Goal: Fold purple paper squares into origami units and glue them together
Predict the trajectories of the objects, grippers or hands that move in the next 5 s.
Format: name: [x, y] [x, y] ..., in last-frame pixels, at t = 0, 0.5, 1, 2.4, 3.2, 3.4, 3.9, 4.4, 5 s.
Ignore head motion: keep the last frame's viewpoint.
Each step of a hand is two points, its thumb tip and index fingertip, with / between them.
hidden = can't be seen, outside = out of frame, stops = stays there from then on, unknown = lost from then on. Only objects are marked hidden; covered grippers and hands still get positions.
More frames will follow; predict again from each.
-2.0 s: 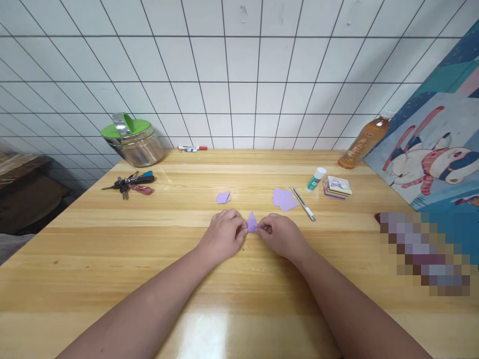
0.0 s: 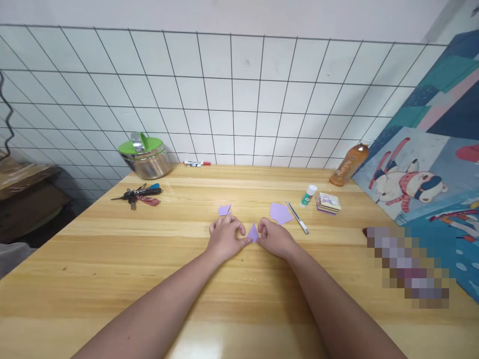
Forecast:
purple origami paper piece: [253, 233] [252, 236] [250, 236] [247, 238] [249, 234] [250, 234] [245, 235] [241, 238] [240, 235]
left hand: [250, 237]/[243, 234] [249, 239]/[244, 233] [248, 241]/[254, 233] [239, 238]/[245, 237] [240, 238]/[245, 237] [243, 240]/[247, 233] [244, 228]/[245, 234] [243, 230]/[241, 236] [242, 238]/[243, 228]
right hand: [260, 241]/[260, 233] [265, 242]/[265, 236] [261, 240]/[251, 240] [258, 243]/[247, 237] [256, 241]/[250, 238] [259, 241]/[252, 238] [252, 244]/[245, 240] [249, 247]/[241, 248] [249, 248]/[239, 246]

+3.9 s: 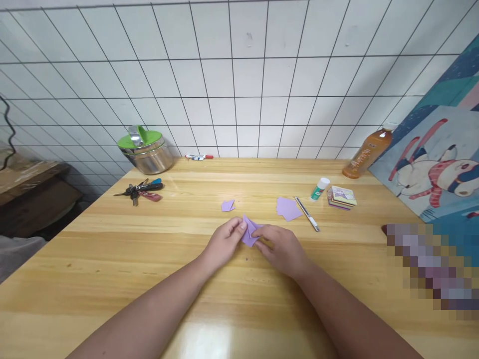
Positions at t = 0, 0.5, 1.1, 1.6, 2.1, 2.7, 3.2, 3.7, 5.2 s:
left hand: [249, 225]/[250, 231] [247, 227]/[245, 233] [247, 235]/[248, 224] [246, 234]/[248, 222] [247, 234]/[252, 224] [259, 236]/[259, 228] [255, 236]/[253, 234] [247, 233]/[253, 228] [257, 236]/[257, 239]
right hand: [257, 242]/[250, 238] [254, 245]/[245, 246] [254, 246]/[244, 244] [258, 242]/[249, 239] [262, 235]/[258, 235] [259, 234]/[266, 215] [258, 233]/[260, 237] [268, 238]/[260, 223] [264, 232]/[260, 224]

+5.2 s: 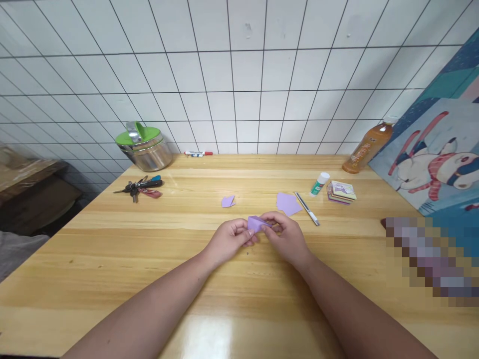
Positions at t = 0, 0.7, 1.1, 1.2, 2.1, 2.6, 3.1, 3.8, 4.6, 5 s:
purple origami paper piece: [256, 224] [257, 231] [260, 237] [260, 238] [256, 240] [255, 240] [259, 241] [260, 243] [258, 238] [256, 239]
right hand: [264, 227]/[260, 219] [259, 229]/[259, 221] [259, 230]/[258, 229] [259, 230]/[259, 229] [264, 235]/[255, 237] [264, 236]/[254, 228] [257, 232]/[261, 237] [259, 234]/[261, 237] [260, 232]/[261, 233] [262, 237]/[253, 231]

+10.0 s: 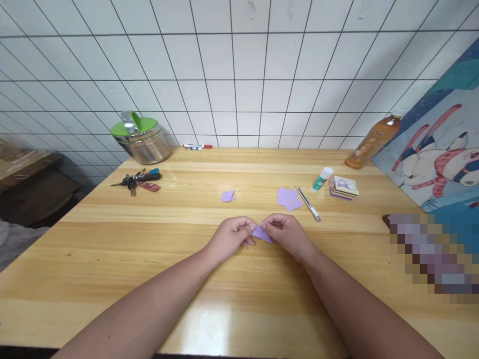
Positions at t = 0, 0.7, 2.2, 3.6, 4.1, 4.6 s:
purple origami paper piece: [261, 233] [260, 236] [260, 220] [255, 223] [259, 231] [253, 226]
left hand: [258, 225]/[256, 232] [259, 227]/[257, 235] [254, 219]/[255, 225] [255, 226]/[255, 235] [260, 232]/[256, 242] [253, 226]/[253, 232]
right hand: [259, 224]/[263, 231] [260, 224]/[262, 233] [253, 229]/[254, 222] [263, 234]/[257, 219] [264, 217]/[265, 223] [259, 234]/[250, 235]

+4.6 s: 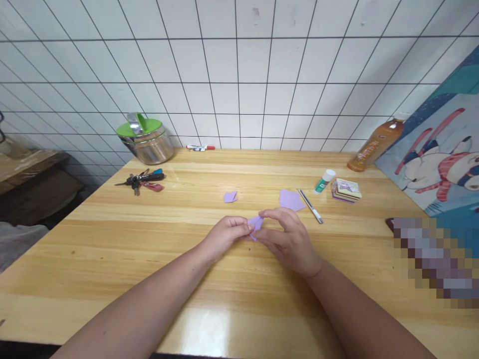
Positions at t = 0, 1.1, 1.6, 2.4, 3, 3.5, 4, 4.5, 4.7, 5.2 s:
purple origami paper piece: [255, 226] [258, 222] [258, 220] [256, 220] [257, 220] [256, 217] [264, 212] [259, 216] stops
left hand: [255, 226]/[256, 233] [257, 224]/[260, 236] [261, 230]/[257, 237] [257, 229]/[253, 238] [262, 230]/[263, 240] [259, 229]/[259, 236] [260, 226]/[265, 230] [260, 225]/[259, 235] [258, 222]/[259, 234] [257, 219]/[259, 231]
right hand: [262, 235]/[252, 236] [259, 226]/[259, 229] [260, 224]/[261, 227] [256, 230]/[257, 229] [258, 225]/[266, 234] [260, 224]/[262, 229] [267, 216]/[272, 226] [260, 221]/[262, 225] [260, 221]/[263, 229] [260, 220]/[265, 230]

